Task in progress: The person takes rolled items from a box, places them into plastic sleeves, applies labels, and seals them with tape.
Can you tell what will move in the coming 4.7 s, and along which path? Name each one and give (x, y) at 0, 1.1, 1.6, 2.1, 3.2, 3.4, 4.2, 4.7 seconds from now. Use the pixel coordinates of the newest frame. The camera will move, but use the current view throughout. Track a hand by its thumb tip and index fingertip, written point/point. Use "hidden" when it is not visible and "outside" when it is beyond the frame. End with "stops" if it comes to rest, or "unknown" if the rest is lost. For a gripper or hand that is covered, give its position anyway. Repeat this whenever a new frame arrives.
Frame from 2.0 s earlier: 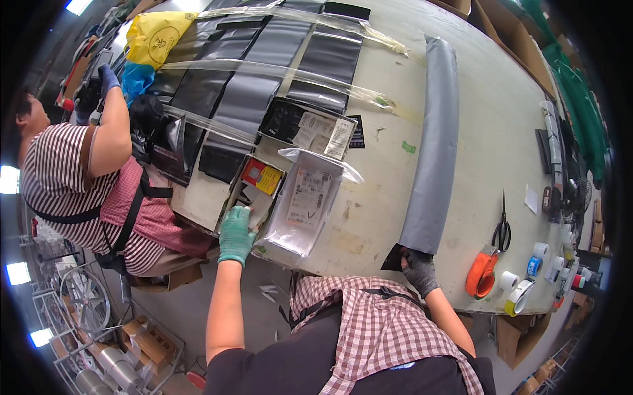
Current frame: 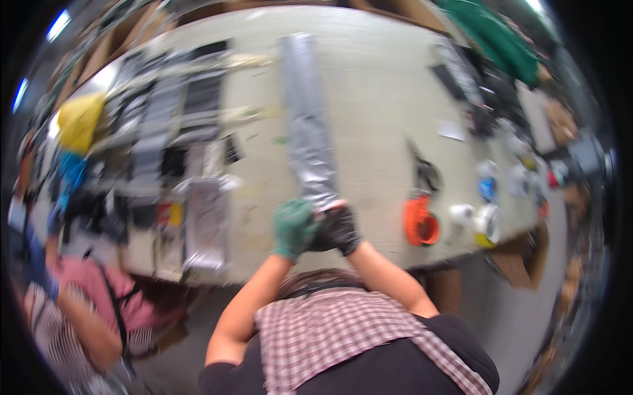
dark gray power bank: hidden (133, 204) (108, 216) (122, 245) outside outside (146, 386) (140, 380)
black electronic box with cables: hidden (93, 254) (93, 254) (84, 244) outside outside (173, 394) (172, 392)
left hand: (323, 215)/(315, 216) (213, 350)/(211, 346) (200, 379)/(198, 377) (66, 256)/(78, 241) outside outside outside outside/(130, 383)
right hand: (319, 217)/(316, 219) (201, 243)/(203, 222) (113, 202)/(115, 209) (117, 251)/(127, 224) (200, 388)/(198, 387) (195, 382)/(195, 384) (144, 379)/(150, 390) (136, 379)/(140, 374)

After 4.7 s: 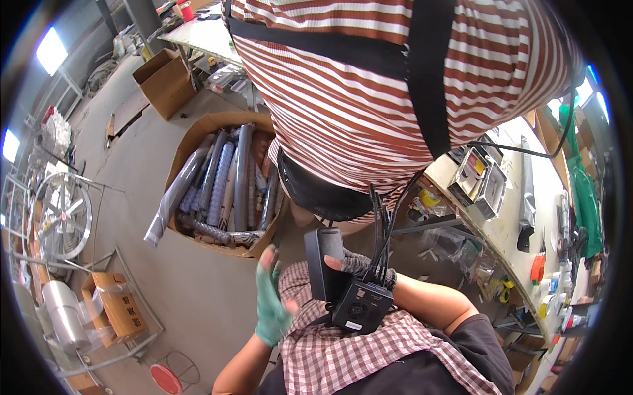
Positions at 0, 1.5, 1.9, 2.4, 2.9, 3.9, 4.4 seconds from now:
dark gray power bank: (324, 263) (325, 208) (337, 203) (328, 191) (328, 191) hidden hidden
black electronic box with cables: (362, 306) (347, 270) (360, 271) (370, 239) (372, 245) (355, 229) (384, 242)
left hand: (307, 316)/(288, 256) (320, 180)/(332, 184) (333, 186)/(336, 185) (336, 191)/(314, 186) (336, 200)/(307, 184) (325, 223)/(317, 200) (328, 225)/(336, 197)
right hand: (328, 255)/(317, 255) (378, 274)/(345, 248) (375, 258)/(352, 238) (387, 230)/(352, 199) (387, 237)/(365, 205) (370, 212)/(356, 212) (403, 223)/(376, 222)

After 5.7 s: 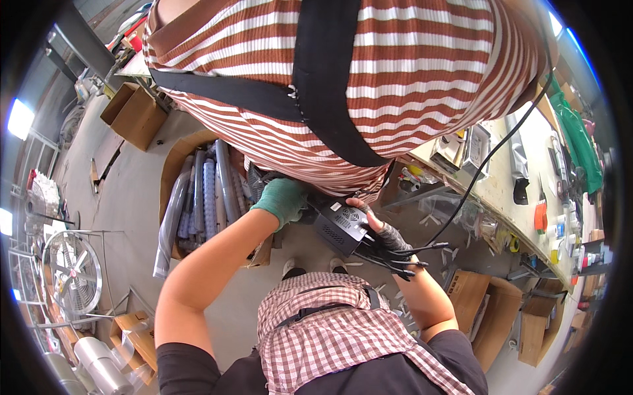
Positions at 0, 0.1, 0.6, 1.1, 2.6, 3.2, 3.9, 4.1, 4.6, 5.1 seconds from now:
black electronic box with cables: (342, 227) (342, 226) (329, 206) (314, 199) (308, 197) (310, 201) (342, 203) (347, 202) (340, 207) (356, 211)
left hand: (297, 211)/(300, 194) (298, 199)/(303, 184) (285, 210)/(287, 191) (301, 223)/(304, 217) (301, 225)/(305, 219) (300, 211)/(295, 182) (334, 218)/(333, 186) (338, 217)/(338, 185) (329, 223)/(330, 192) (339, 229)/(342, 193)
right hand: (373, 213)/(347, 201) (376, 215)/(349, 202) (376, 225)/(346, 190) (366, 206)/(329, 201) (320, 219)/(327, 193) (316, 217)/(322, 197) (354, 231)/(350, 222) (357, 227)/(357, 222) (338, 239)/(350, 217) (333, 217)/(336, 208)

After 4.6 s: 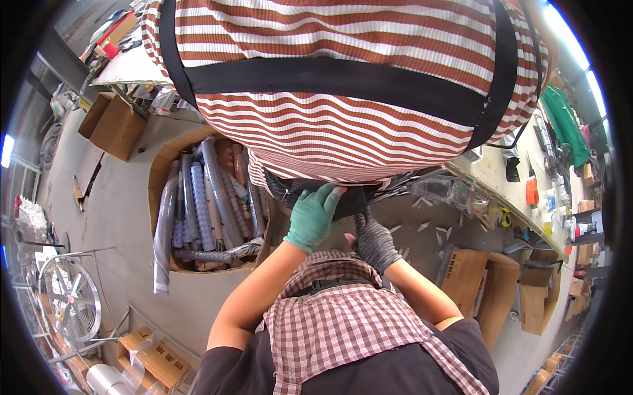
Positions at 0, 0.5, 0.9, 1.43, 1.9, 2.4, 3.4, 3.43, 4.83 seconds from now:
black electronic box with cables: (350, 199) (368, 203) (378, 201) (367, 206) (346, 198) (356, 199) (359, 197) (358, 198) (340, 205)
left hand: (342, 217)/(342, 185) (356, 223)/(358, 185) (357, 216)/(361, 180) (342, 221)/(353, 184) (334, 214)/(333, 179) (345, 216)/(343, 181) (327, 217)/(332, 209) (328, 216)/(331, 208) (319, 228)/(321, 223)
right hand: (349, 232)/(358, 208) (342, 210)/(345, 201) (336, 215)/(337, 209) (332, 240)/(337, 238) (348, 230)/(344, 217) (369, 218)/(386, 202) (368, 213)/(371, 185) (366, 213)/(370, 185) (362, 220)/(352, 184)

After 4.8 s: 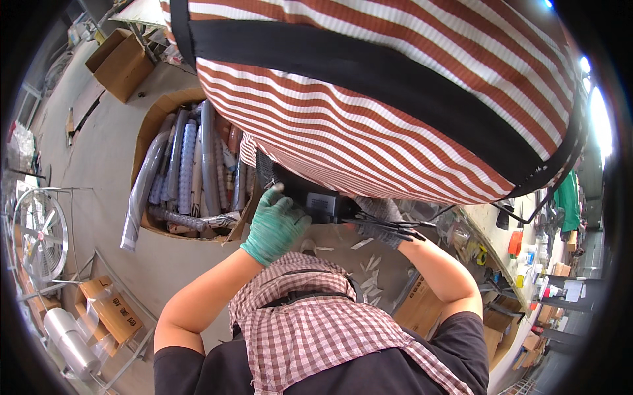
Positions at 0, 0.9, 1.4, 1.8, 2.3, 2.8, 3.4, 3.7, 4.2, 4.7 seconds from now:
black electronic box with cables: (328, 206) (338, 198) hidden hidden hidden hidden hidden hidden hidden hidden
left hand: (301, 225)/(305, 221) (312, 204)/(314, 197) (305, 199)/(307, 193) (319, 211)/(335, 190) (330, 197)/(334, 188) (277, 177)/(271, 166) (276, 152)/(274, 162) (271, 148)/(270, 160) (265, 145)/(263, 154) (265, 151)/(265, 173)
right hand: (346, 228)/(347, 189) (348, 223)/(346, 199) (353, 206)/(361, 190) (350, 220)/(364, 193) (361, 205)/(365, 196) (279, 209)/(282, 208) (276, 171)/(274, 178) (319, 198)/(318, 206) (335, 215)/(335, 224) (376, 198)/(380, 196)

